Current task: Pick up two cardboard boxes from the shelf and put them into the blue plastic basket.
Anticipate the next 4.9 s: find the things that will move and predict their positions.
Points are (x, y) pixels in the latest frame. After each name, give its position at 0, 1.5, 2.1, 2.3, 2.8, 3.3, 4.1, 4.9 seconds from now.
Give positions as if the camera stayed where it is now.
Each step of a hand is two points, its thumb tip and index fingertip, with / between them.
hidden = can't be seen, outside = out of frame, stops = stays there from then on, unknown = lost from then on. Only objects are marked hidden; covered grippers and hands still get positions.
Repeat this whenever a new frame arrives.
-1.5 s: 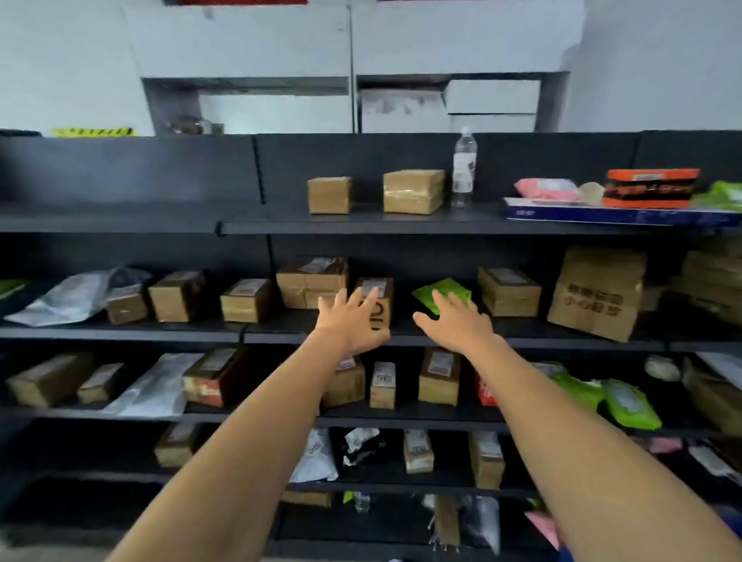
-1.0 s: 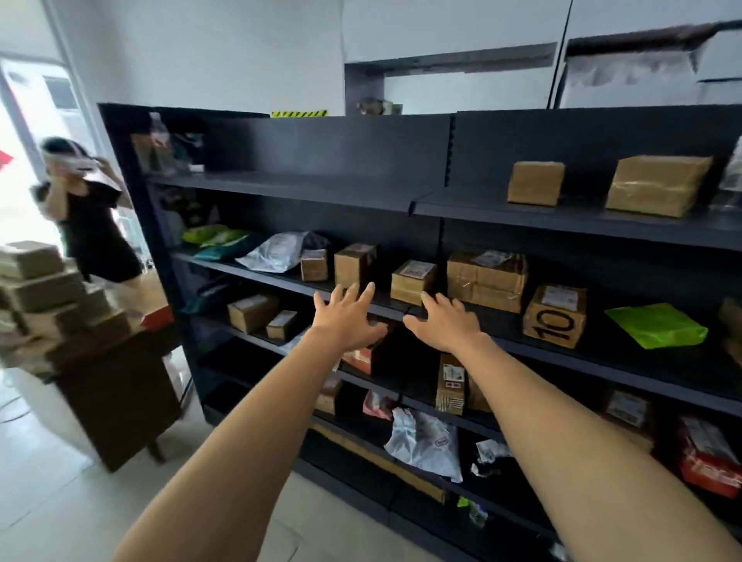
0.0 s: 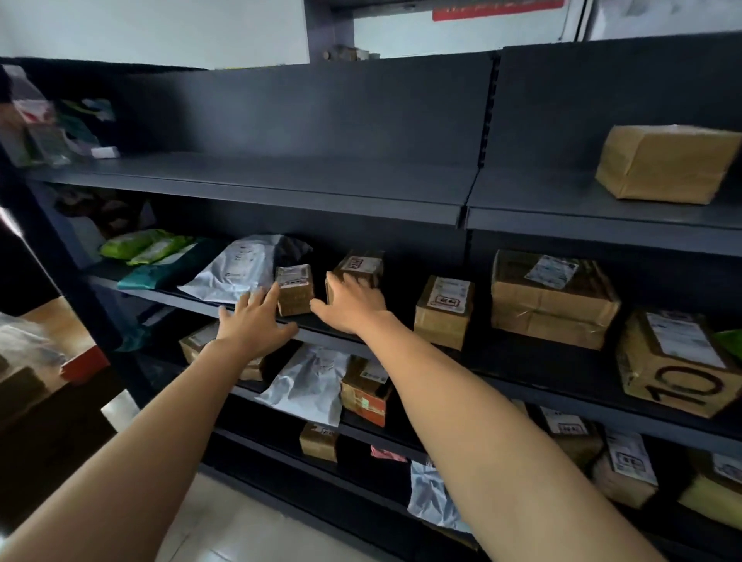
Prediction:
small cardboard box covered by a white label: (294, 290) (289, 273) (288, 253) (301, 263) (330, 255) outside hidden hidden
long taped cardboard box with red stamp: (359, 273) (359, 273) (359, 273) (356, 285) (387, 277) outside hidden hidden
left hand: (295, 322)/(275, 278) (277, 277)/(288, 278) (278, 263)/(282, 251) (292, 268)/(298, 254) (313, 273)/(321, 243) outside/(639, 538) unknown
right hand: (313, 301)/(333, 272) (298, 277)/(316, 272) (341, 258)/(359, 252) (340, 270)/(371, 281) (351, 291)/(387, 285) outside unknown

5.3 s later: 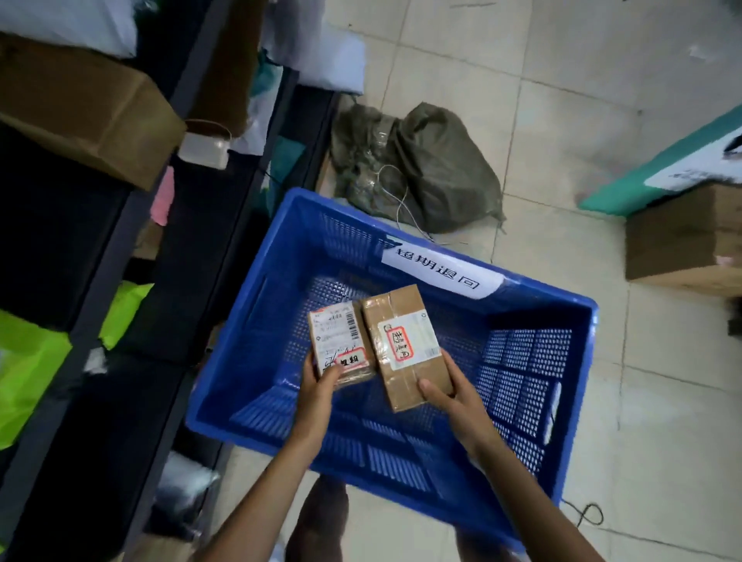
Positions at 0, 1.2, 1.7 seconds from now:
small cardboard box covered by a white label: (341, 343) (330, 266) (327, 267)
long taped cardboard box with red stamp: (407, 346) (379, 286) (366, 279)
left hand: (343, 363)/(332, 342) (335, 281)/(337, 280) (335, 284)/(333, 280)
right hand: (421, 384)/(427, 349) (381, 294)/(396, 292) (379, 291)/(386, 286)

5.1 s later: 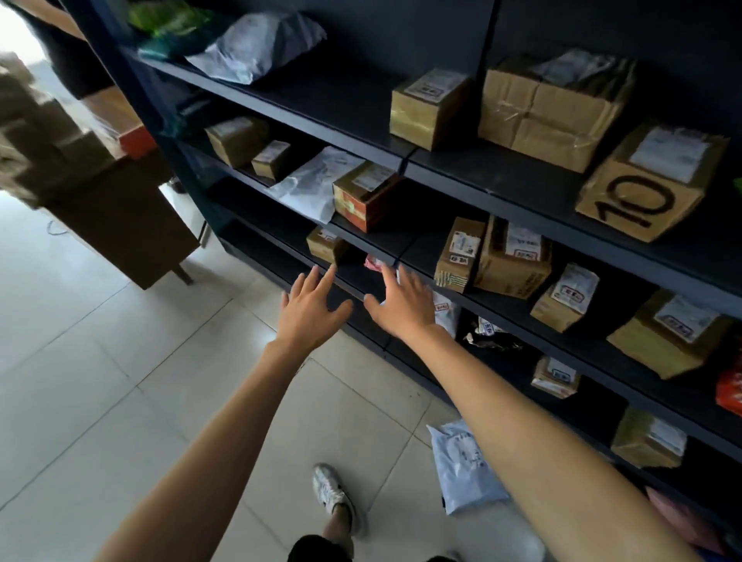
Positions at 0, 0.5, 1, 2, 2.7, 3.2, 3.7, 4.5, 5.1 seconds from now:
small cardboard box with white and yellow label: (271, 159) (271, 159) (271, 159) (271, 159) (274, 155) (317, 180) (311, 187) (274, 241) (288, 240)
left hand: (350, 298)/(331, 261) (285, 220)/(276, 192) (252, 170)/(245, 152) (245, 156)/(247, 142) (258, 157)/(262, 149) (299, 181)/(305, 170) (297, 189)/(303, 179) (258, 244)/(268, 229) (275, 244)/(282, 234)
right hand: (368, 295)/(386, 263) (298, 231)/(319, 211) (254, 179)/(277, 171) (261, 165)/(279, 159) (259, 165)/(274, 153) (294, 187)/(312, 178) (329, 204)/(344, 195) (302, 254)/(318, 249) (327, 241)/(344, 248)

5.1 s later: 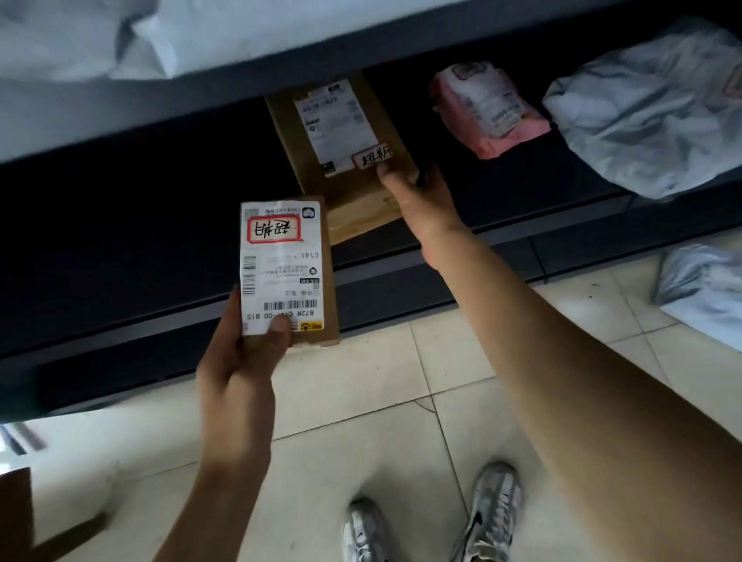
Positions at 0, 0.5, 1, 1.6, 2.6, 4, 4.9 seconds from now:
small cardboard box with white and yellow label: (288, 272) (388, 295) hidden hidden hidden hidden outside
wide cardboard box with red stamp at corner: (342, 151) (544, 202) hidden hidden hidden hidden outside
left hand: (286, 323)/(268, 274) (321, 316)/(301, 261) unknown
right hand: (378, 172)/(410, 160) (568, 268)/(551, 263) outside unknown

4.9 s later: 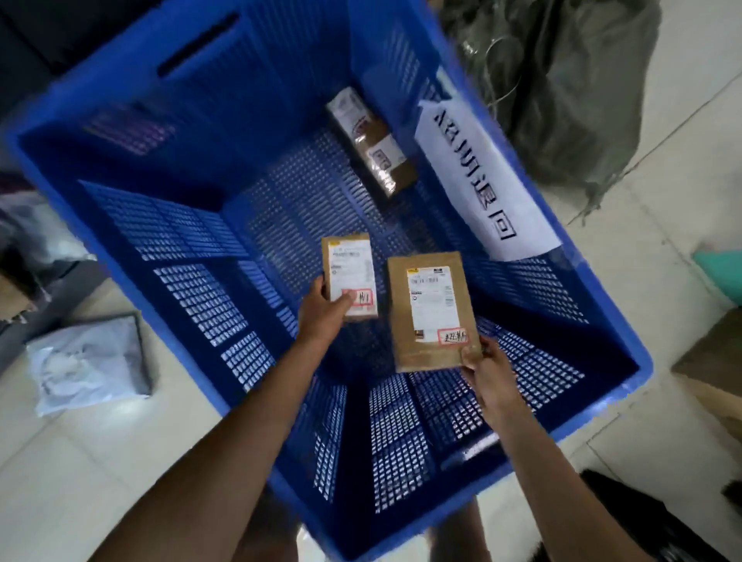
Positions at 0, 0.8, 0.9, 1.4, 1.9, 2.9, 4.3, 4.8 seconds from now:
small cardboard box with white and yellow label: (350, 277) (412, 220) (414, 217) (421, 215) (422, 221) (416, 214) stops
wide cardboard box with red stamp at corner: (432, 311) (442, 273) (443, 275) (448, 276) (450, 280) (445, 269) stops
left hand: (357, 292)/(340, 281) (412, 220)/(401, 223) (413, 216)/(398, 220) (427, 220)/(406, 219) (431, 230)/(406, 223) (402, 262)/(394, 203) unknown
right hand: (462, 347)/(462, 334) (471, 291)/(467, 279) (473, 295)/(471, 282) (468, 289)/(470, 291) (472, 295)/(471, 295) (418, 284)/(445, 229) unknown

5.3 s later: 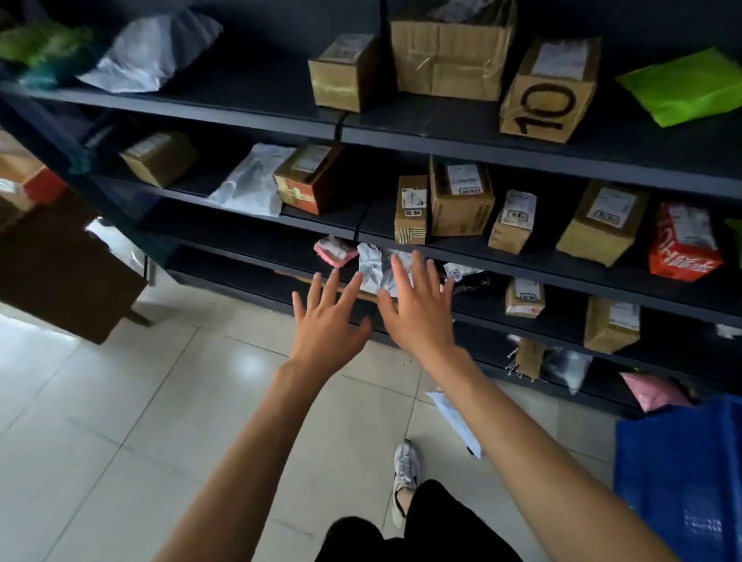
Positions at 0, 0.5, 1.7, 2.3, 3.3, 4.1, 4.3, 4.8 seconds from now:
cardboard box with yellowish tape: (344, 72) (344, 72) (348, 70) (425, 73) outside outside outside outside
cardboard box marked 10: (551, 89) (551, 89) (548, 82) (550, 130) outside outside outside (731, 528)
left hand: (369, 315)/(356, 269) (341, 223)/(338, 192) (343, 58)/(339, 63) (405, 71)/(410, 56) outside outside outside outside
right hand: (383, 289)/(397, 254) (352, 216)/(371, 196) (527, 46)/(566, 21) (516, 114)/(549, 111) outside outside outside outside

